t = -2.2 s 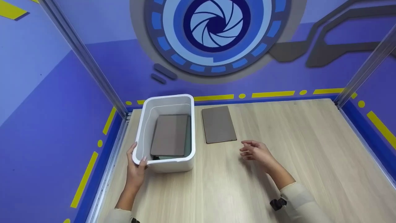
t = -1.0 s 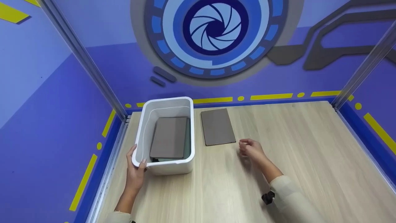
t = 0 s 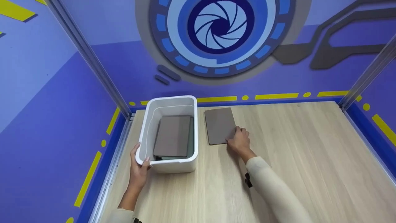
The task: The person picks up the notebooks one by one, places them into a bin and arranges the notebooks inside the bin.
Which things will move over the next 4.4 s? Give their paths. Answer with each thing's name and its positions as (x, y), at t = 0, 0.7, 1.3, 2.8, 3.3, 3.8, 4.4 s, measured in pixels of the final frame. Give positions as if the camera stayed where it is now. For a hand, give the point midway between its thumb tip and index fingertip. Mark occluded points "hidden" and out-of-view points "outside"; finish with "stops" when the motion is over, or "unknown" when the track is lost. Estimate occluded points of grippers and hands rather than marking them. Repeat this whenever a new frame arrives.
gray-brown notebook: (221, 126) (221, 126) (224, 129) (228, 133) stops
right hand: (234, 134) (235, 137) (236, 137) (241, 141) stops

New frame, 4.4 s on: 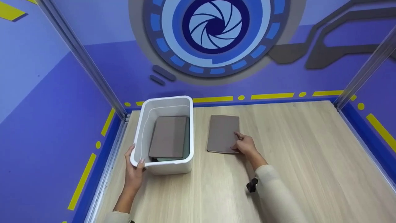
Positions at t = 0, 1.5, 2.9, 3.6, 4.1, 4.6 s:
gray-brown notebook: (223, 134) (225, 134) (227, 129) (224, 116) (216, 111) (203, 111)
right hand: (236, 141) (239, 141) (243, 135) (242, 123) (234, 118) (221, 118)

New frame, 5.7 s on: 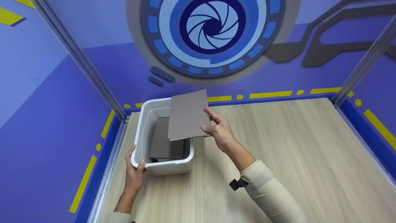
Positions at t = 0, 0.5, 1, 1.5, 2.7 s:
gray-brown notebook: (189, 115) (182, 120) (174, 125) (170, 136) (170, 136)
right hand: (206, 120) (199, 122) (189, 125) (180, 132) (236, 131)

